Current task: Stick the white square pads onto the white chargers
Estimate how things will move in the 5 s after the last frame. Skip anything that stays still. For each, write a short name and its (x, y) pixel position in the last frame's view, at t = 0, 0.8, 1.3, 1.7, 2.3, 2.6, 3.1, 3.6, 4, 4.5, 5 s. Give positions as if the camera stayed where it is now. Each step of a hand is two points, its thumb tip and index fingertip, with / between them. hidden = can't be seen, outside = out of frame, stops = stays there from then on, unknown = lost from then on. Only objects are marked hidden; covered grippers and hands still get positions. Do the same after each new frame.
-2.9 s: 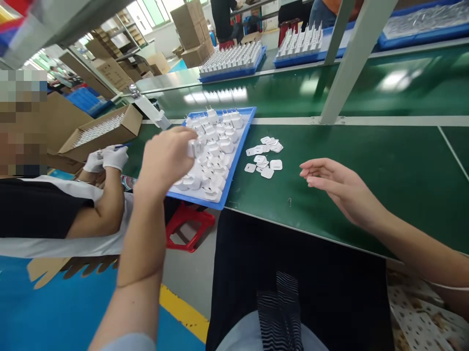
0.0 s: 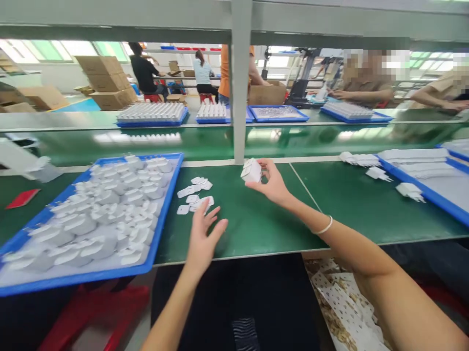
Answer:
pair of white chargers: (251, 172) (213, 232) (210, 230) (209, 231) (206, 226) (208, 227) stops
white square pad: hidden hidden (220, 209) (223, 212) (212, 215) stops
left hand: (224, 219)/(211, 200) (223, 236)/(222, 218) (222, 237)/(220, 219) (221, 238)/(220, 220) (215, 224)/(208, 209) stops
right hand: (246, 183)/(255, 165) (214, 211)/(216, 209) (223, 210)/(219, 202) (223, 218)/(216, 214) (211, 222)/(208, 212) (210, 222)/(208, 212) (211, 223)/(208, 212) (213, 221)/(210, 212) stops

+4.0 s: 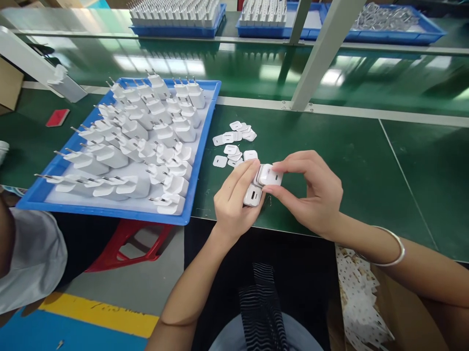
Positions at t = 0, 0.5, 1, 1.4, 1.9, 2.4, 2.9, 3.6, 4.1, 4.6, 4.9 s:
pair of white chargers: (255, 190) (255, 190) (257, 191) (258, 190) (256, 187) (253, 186) (255, 185) (269, 198) (257, 188) (239, 186) (245, 188)
white square pad: (270, 175) (268, 177) (269, 176) (267, 176) (267, 178) (264, 178) (265, 177) (278, 196) (267, 182) (240, 170) (253, 178)
white square pad: (251, 155) (251, 155) (251, 155) (251, 155) (251, 155) (251, 155) (251, 155) (249, 158) (257, 156) (258, 167) (266, 173)
left hand: (266, 185)/(263, 166) (265, 185)/(263, 167) (263, 185)/(264, 167) (263, 185)/(266, 167) (269, 189)/(269, 168) (271, 191)/(266, 164) (270, 191)/(267, 167) (269, 205)/(281, 185) (270, 196)/(267, 176) (248, 184)/(254, 171) (262, 197)/(262, 178)
right hand: (266, 184)/(273, 175) (264, 184)/(268, 174) (261, 186)/(265, 173) (261, 186)/(265, 174) (272, 174)/(269, 163) (272, 173)/(274, 177) (262, 187)/(271, 177) (249, 166)/(248, 157) (256, 162)/(259, 157) (257, 178)/(251, 165) (266, 183)/(252, 173)

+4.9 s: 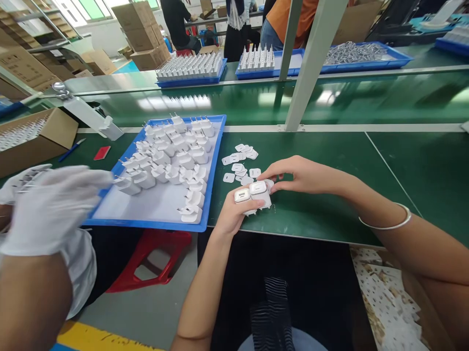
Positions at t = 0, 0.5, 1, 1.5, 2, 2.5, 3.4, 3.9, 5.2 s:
pair of white chargers: (252, 196) (251, 192) (253, 196) (254, 196) (254, 198) (259, 202) (264, 204) (264, 204) (254, 199)
white square pad: (258, 187) (257, 187) (257, 187) (257, 188) (259, 189) (267, 197) (272, 200) (272, 199) (260, 192)
white square pad: (269, 183) (273, 168) (249, 201) (249, 202) (248, 203) (251, 205) (254, 207) (254, 207) (247, 202)
left hand: (267, 203)/(266, 187) (264, 198)/(258, 181) (260, 199)/(255, 182) (260, 199)/(256, 182) (264, 198)/(258, 183) (276, 206)/(266, 186) (275, 207)/(272, 193) (275, 208)/(272, 194) (273, 203)/(265, 186)
right hand: (269, 191)/(257, 184) (271, 179)/(276, 170) (250, 209)/(262, 204) (250, 210)/(265, 206) (251, 211)/(261, 203) (263, 206)/(246, 199) (263, 207)/(247, 205) (264, 207)/(251, 201) (264, 203)/(255, 207)

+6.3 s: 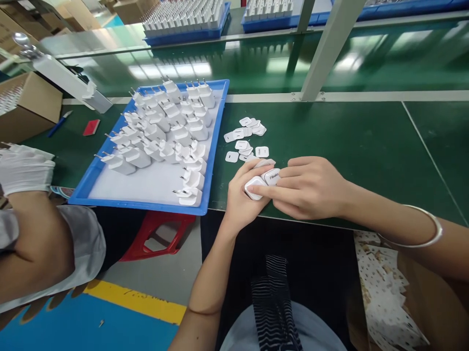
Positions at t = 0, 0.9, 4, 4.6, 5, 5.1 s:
pair of white chargers: (263, 183) (266, 193) hidden hidden hidden hidden
pair of white chargers: hidden hidden outside (337, 171) (305, 145) (306, 146)
white square pad: (273, 176) (276, 188) hidden hidden hidden hidden
left hand: (277, 186)/(276, 169) (284, 196)/(285, 175) (290, 197)/(302, 176) (344, 200)/(313, 115) (327, 187)/(290, 124) (327, 180)/(296, 130)
right hand: (271, 194)/(252, 194) (291, 139)/(269, 144) outside (390, 180)/(306, 130) (292, 175)/(340, 127) (287, 175)/(345, 133)

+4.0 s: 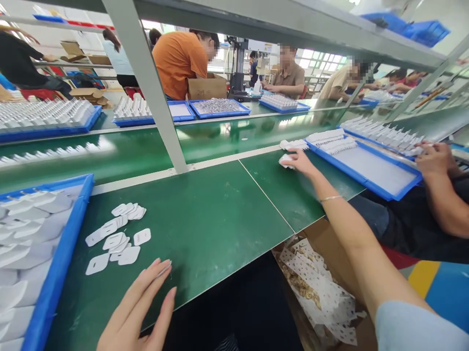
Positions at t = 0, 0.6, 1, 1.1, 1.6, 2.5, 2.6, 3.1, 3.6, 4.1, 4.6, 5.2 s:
pair of white chargers: (287, 161) (182, 261) (156, 246) (159, 245) (138, 267) (150, 277) (149, 276) (148, 272) (152, 266) (155, 272) stops
white square pad: hidden hidden hidden hidden hidden (176, 241) (176, 241) (174, 238) (179, 224) (160, 256) stops
left hand: (179, 292)/(180, 264) (203, 280)/(149, 224) (179, 282)/(152, 224) (176, 275)/(160, 225) (163, 262)/(156, 241) (150, 277)/(167, 252) (150, 275)/(167, 251) (148, 266)/(161, 245) (172, 259)/(160, 245) (171, 258)/(157, 248) stops
right hand: (281, 162)/(285, 151) (199, 264)/(160, 228) (147, 286)/(173, 224) (151, 282)/(175, 230) (174, 264)/(156, 240) (181, 237)/(169, 238) (180, 242)/(171, 238) (170, 238)/(175, 230) (178, 237)/(176, 225) (159, 270)/(163, 253) (159, 271)/(165, 255) (162, 272)/(165, 257)

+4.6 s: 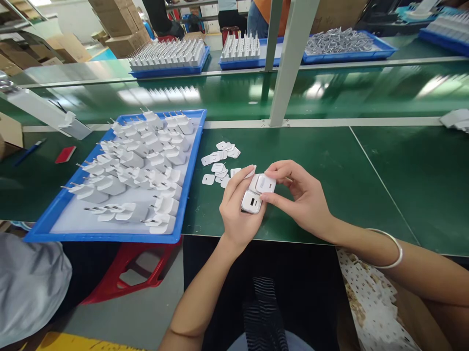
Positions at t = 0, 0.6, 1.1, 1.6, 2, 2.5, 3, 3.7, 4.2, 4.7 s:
pair of white chargers: (254, 195) (254, 195) (255, 195) (254, 196) (253, 195) (254, 196) (262, 200) (256, 201) (254, 199) (262, 200)
white square pad: (265, 184) (265, 186) (265, 186) (265, 185) (265, 186) (265, 187) (271, 189) (265, 193) (252, 190) (272, 196)
left hand: (267, 192)/(262, 177) (267, 192)/(262, 177) (266, 193)/(262, 177) (266, 193)/(261, 177) (266, 193)/(261, 176) (268, 194)/(263, 178) (273, 196)/(271, 183) (278, 205)/(271, 183) (265, 211)/(270, 188) (282, 213)/(275, 189)
right hand: (261, 196)/(270, 185) (260, 198)/(270, 187) (260, 199)/(269, 186) (260, 200)/(270, 187) (260, 201)/(270, 187) (260, 201)/(271, 185) (263, 196)/(269, 174) (279, 176)/(272, 167) (272, 178)/(269, 176) (279, 171)/(268, 171)

